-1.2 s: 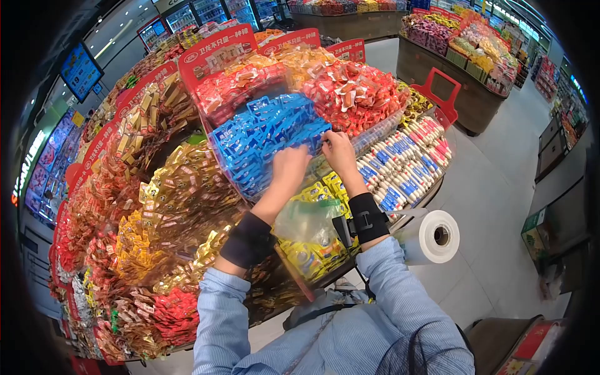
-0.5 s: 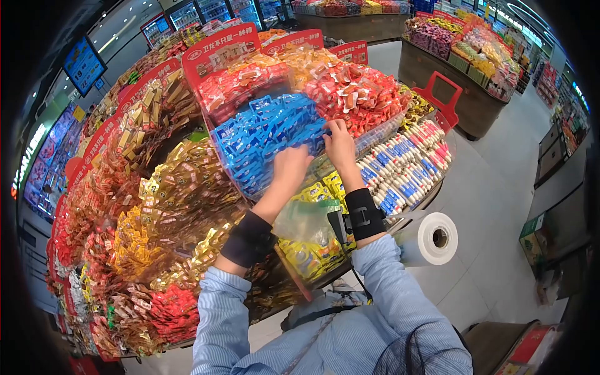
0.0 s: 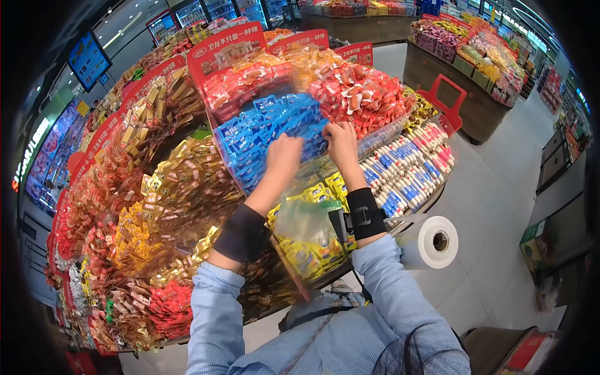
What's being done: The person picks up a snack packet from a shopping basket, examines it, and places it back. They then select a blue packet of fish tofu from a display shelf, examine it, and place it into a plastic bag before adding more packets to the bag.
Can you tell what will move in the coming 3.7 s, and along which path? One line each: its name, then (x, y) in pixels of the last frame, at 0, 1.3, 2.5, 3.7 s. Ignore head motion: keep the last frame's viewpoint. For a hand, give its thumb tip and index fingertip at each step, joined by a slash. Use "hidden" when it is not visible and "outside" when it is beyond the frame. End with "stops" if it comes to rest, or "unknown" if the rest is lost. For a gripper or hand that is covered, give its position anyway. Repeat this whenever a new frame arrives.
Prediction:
left hand: (300, 149)/(299, 146) (267, 172)/(268, 167) (260, 196)/(255, 190) (352, 312)/(351, 305)
right hand: (328, 136)/(327, 134) (291, 179)/(286, 173) (293, 186)/(292, 175) (384, 302)/(381, 299)

